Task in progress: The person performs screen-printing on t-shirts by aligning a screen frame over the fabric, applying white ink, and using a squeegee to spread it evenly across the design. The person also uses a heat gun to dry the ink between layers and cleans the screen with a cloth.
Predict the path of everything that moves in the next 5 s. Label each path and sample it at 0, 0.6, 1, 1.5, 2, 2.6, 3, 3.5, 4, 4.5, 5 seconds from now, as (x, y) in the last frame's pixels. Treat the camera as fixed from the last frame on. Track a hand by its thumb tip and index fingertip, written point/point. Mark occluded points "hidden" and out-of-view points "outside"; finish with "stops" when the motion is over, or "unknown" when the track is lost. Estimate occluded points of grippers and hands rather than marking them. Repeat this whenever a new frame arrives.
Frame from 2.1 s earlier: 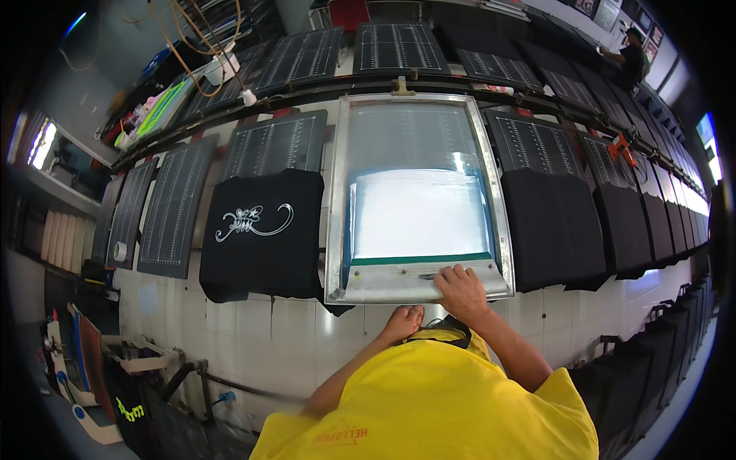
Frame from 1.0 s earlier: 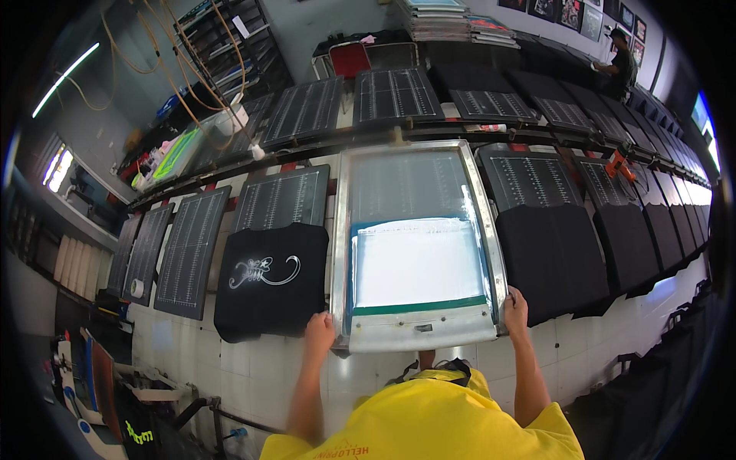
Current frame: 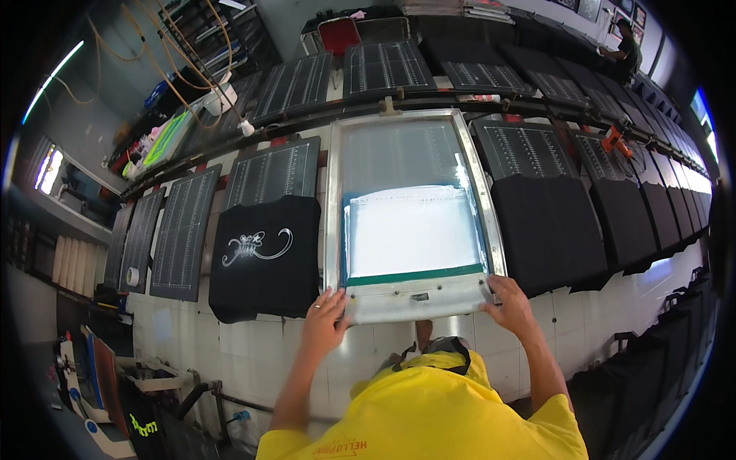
metal squeegee with green blade: (417, 296) (419, 280) (415, 271) (415, 284) (411, 221) (413, 236) (414, 279) (410, 228) (410, 215) (414, 282) (410, 238)
left hand: (344, 317)/(343, 297) (348, 294)/(354, 283) (345, 282)/(352, 274) (350, 296)/(357, 285) (347, 231)/(354, 221) (345, 248)/(352, 237) (349, 292)/(357, 278) (347, 241)/(355, 227) (344, 226)/(350, 217) (350, 292)/(354, 283) (348, 250)/(353, 241)
right hand: (487, 303)/(491, 282) (488, 282)/(484, 267) (485, 273)/(484, 264) (484, 285)/(478, 276) (473, 226)/(470, 218) (479, 238)/(474, 230) (482, 277)/(476, 268) (474, 234)/(470, 223) (474, 217)/(471, 210) (484, 284)/(476, 275) (475, 243)/(469, 230)

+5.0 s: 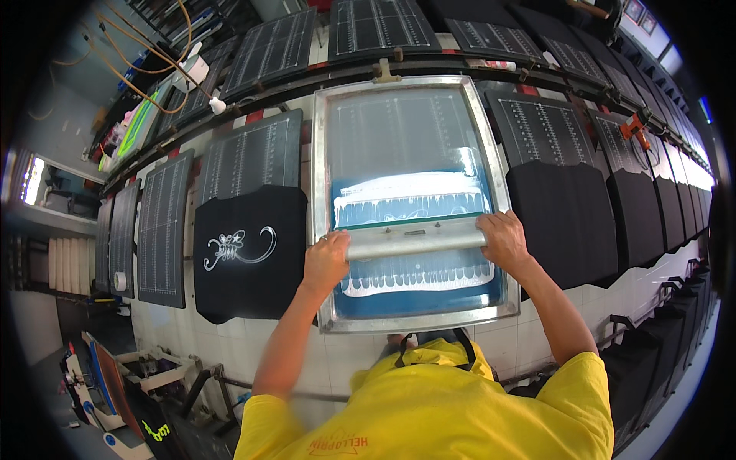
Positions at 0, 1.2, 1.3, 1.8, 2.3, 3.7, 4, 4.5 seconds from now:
metal squeegee with green blade: (413, 237) (417, 285) (418, 288) (415, 294) (416, 300) stops
left hand: (340, 249)/(346, 239) (348, 306)/(352, 296) (348, 312)/(354, 301) (355, 331)/(352, 308) (314, 297)/(315, 294) (317, 297)/(319, 296) (316, 288)/(315, 295) (314, 279)/(316, 285)
right hand: (486, 241)/(482, 228) (494, 300)/(490, 291) (488, 308)/(487, 295) (484, 315)/(494, 290) (514, 269)/(512, 264) (515, 272)/(512, 265) (515, 265)/(512, 261) (514, 261)/(511, 258)

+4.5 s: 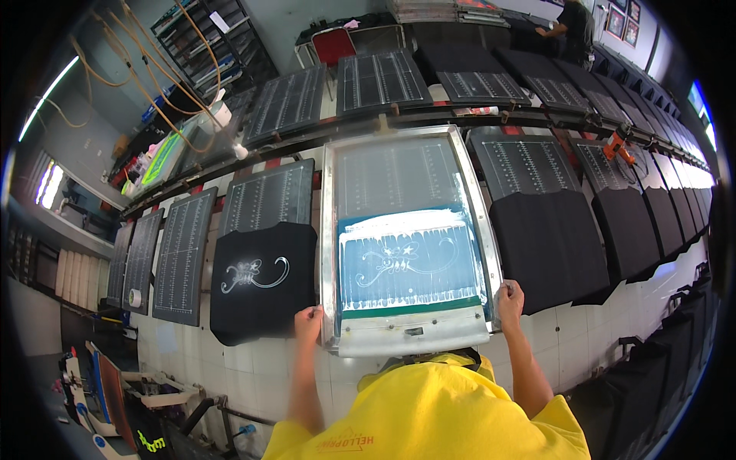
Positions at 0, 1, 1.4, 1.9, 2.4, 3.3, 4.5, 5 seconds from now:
aluminium screen-printing frame: (404, 228) (424, 222) (510, 216) (539, 214) (536, 214) (531, 210) (528, 212) (536, 213)
left hand: (321, 306)/(322, 312) (324, 312)/(322, 315) (419, 315)/(418, 317) (467, 298)/(463, 302) (465, 293)/(461, 297) (458, 292)/(454, 296) (465, 290)/(459, 301) (479, 285)/(472, 290)
right hand: (503, 286)/(501, 284) (526, 288)/(523, 282) (585, 277)/(580, 270) (603, 265)/(598, 260) (599, 261)/(595, 256) (595, 263)/(590, 259) (593, 262)/(588, 257) (605, 251)/(603, 243)

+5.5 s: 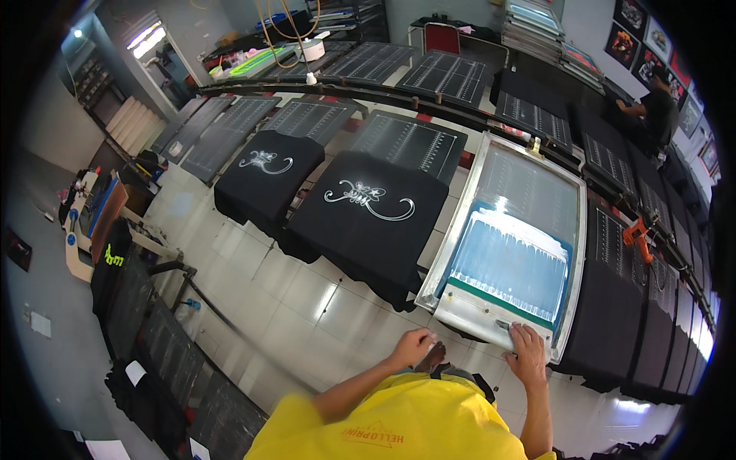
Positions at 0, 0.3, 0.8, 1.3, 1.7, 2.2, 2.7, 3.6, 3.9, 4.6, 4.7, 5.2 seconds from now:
metal squeegee with green blade: (492, 319) (497, 309) (506, 306) (529, 236) (527, 233) (519, 253) (499, 310) (495, 317) stops
left hand: (433, 337)/(433, 341) (475, 345)/(477, 349) (476, 334)/(480, 345) (478, 338)/(471, 356) (477, 340)/(466, 357) (477, 339)/(467, 357) (475, 336)/(466, 353) (441, 312)/(445, 320) (413, 265)/(411, 259) (413, 269)/(409, 265) (414, 269)/(409, 267) (425, 315)/(436, 294)
right hand: (507, 358)/(513, 329) (524, 336)/(526, 311) (517, 326)/(524, 313) (541, 252)/(545, 244) (539, 245)/(541, 238) (533, 268)/(535, 259) (508, 332)/(512, 321) (559, 329)/(568, 320) (560, 333)/(562, 325) (557, 331)/(558, 325) (557, 331)/(557, 325) (530, 358)/(544, 337)

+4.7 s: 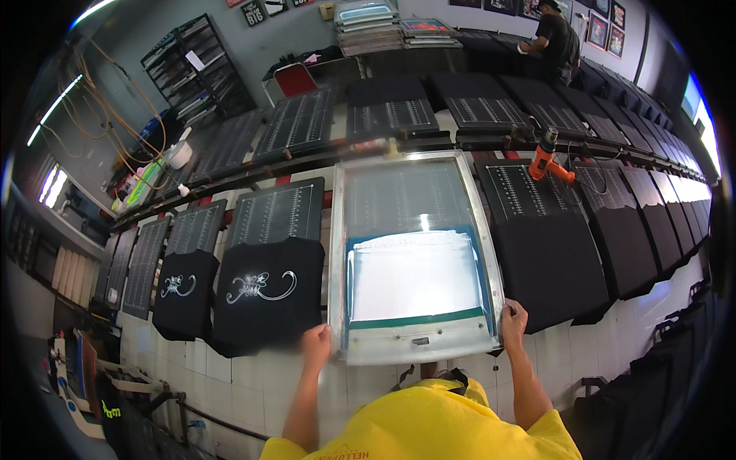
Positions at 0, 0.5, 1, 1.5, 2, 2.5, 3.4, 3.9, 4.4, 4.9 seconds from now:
metal squeegee with green blade: (419, 339) (419, 338) (419, 326) (415, 324) (415, 325) (412, 266) (418, 340) (414, 292) (411, 259) (416, 325)
left hand: (330, 327)/(327, 326) (353, 366)/(353, 345) (351, 340)/(358, 326) (346, 334)/(356, 319) (353, 331)/(360, 321) (351, 274)/(359, 263) (353, 346)/(359, 336) (351, 301)/(358, 288) (348, 267)/(357, 258) (350, 335)/(357, 324)
right hand: (506, 307)/(503, 301) (482, 352)/(485, 328) (487, 326)/(480, 312) (482, 325)/(479, 315) (483, 327)/(475, 315) (474, 268)/(468, 257) (482, 340)/(476, 327) (477, 293)/(471, 280) (475, 261)/(468, 251) (482, 328)/(475, 314)

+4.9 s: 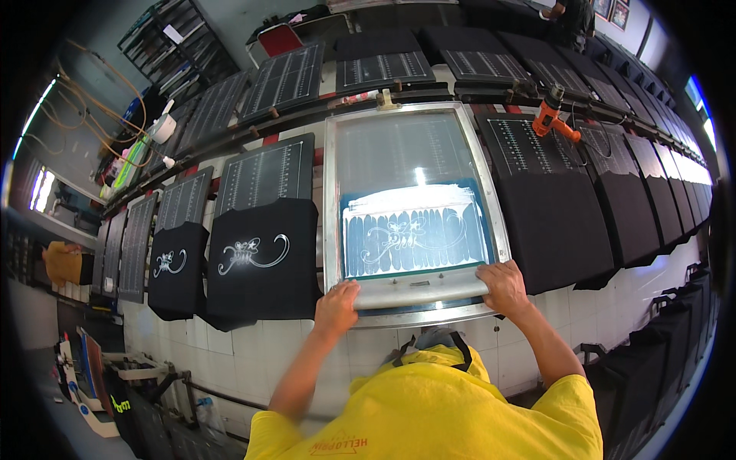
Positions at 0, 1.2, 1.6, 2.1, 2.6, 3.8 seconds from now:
metal squeegee with green blade: (419, 286) (417, 202) (419, 238) (420, 290) (417, 301) (420, 305)
left hand: (350, 299)/(356, 287) (354, 222)/(356, 216) (352, 251)/(356, 243) (358, 308)/(363, 292) (352, 322)/(360, 301) (319, 297)/(318, 297)
right hand: (488, 289)/(481, 275) (485, 205)/(480, 195) (492, 234)/(485, 223) (487, 301)/(484, 282) (467, 321)/(476, 292) (506, 268)/(505, 261)

